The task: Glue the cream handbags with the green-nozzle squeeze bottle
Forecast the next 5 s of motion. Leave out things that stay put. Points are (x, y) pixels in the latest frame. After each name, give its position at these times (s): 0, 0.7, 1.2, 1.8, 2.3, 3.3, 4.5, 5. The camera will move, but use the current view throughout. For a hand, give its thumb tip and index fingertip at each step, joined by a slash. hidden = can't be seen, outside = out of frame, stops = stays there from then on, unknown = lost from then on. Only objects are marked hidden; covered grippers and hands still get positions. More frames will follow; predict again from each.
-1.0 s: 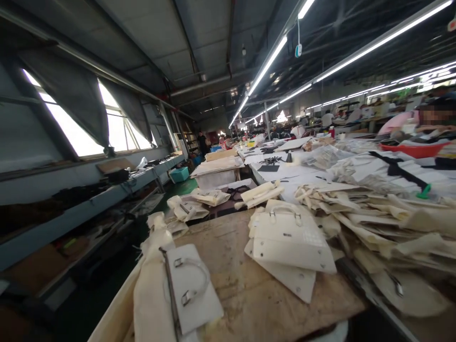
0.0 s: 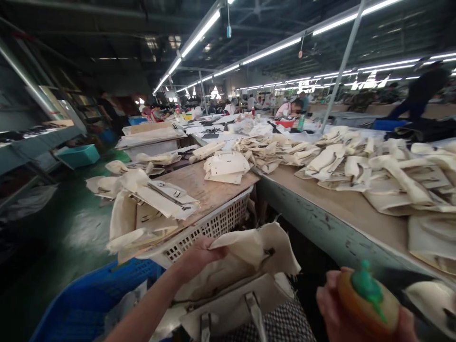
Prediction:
green-nozzle glue squeeze bottle: hidden (344, 259) (294, 230) (337, 278) (336, 283) (328, 286) (332, 295) (327, 281)
cream handbag with handles and lining: (232, 290) (251, 305) (238, 263) (243, 271) (249, 272) stops
left hand: (231, 252)/(226, 261) (278, 288)/(278, 288) (288, 286)/(302, 282) (254, 235)/(257, 235) (268, 236)/(266, 241) (266, 236)/(263, 241) (267, 239)/(265, 242) (266, 238)/(267, 241)

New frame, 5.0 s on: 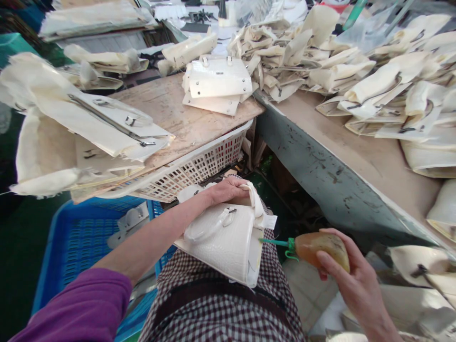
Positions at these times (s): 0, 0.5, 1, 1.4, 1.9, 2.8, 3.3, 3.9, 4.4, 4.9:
green-nozzle glue squeeze bottle: (318, 250) (316, 249) (320, 270) (321, 279) (366, 290) (310, 267) (272, 248) (270, 247) (273, 248) (272, 252)
cream handbag with handles and lining: (224, 234) (223, 235) (224, 233) (225, 235) (224, 229) (164, 279) hidden hidden (157, 291) (155, 294)
left hand: (254, 196)/(254, 198) (254, 196)/(255, 198) (254, 196)/(256, 198) (254, 198)/(256, 200) (235, 186)/(241, 186) (178, 311)/(178, 312) unknown
right hand: (318, 252)/(322, 234) (316, 249)/(320, 233) (318, 272)/(319, 249) (321, 277)/(319, 256) (376, 285)/(356, 258) (311, 263)/(309, 245) (270, 250)/(276, 233) (269, 250)/(274, 232) (271, 248)/(276, 232) (270, 254)/(273, 235)

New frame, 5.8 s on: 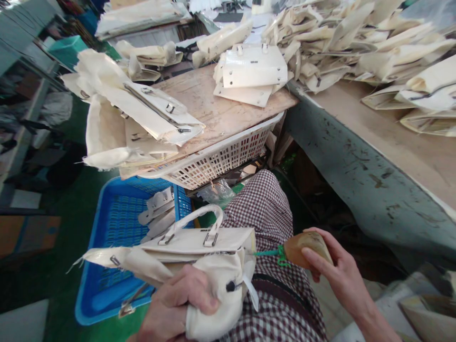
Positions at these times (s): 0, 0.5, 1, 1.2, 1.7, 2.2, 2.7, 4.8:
green-nozzle glue squeeze bottle: (305, 250) (304, 252) (303, 259) (302, 260) (305, 261) (305, 261) (305, 260) (295, 253)
cream handbag with handles and lining: (192, 266) (194, 259) (198, 256) (198, 256) (198, 253) stops
left hand: (215, 320)/(214, 324) (217, 323)/(215, 325) (217, 296)/(217, 301) (217, 289)/(218, 300) (220, 291)/(220, 298) (216, 290)/(218, 295) (219, 291)/(219, 297) (215, 295)/(212, 295)
right hand: (304, 247)/(306, 235) (302, 249)/(304, 237) (303, 250)/(297, 241) (303, 253)/(298, 243) (305, 252)/(299, 246) (306, 250)/(301, 242) (306, 250)/(303, 243) (295, 243)/(289, 236)

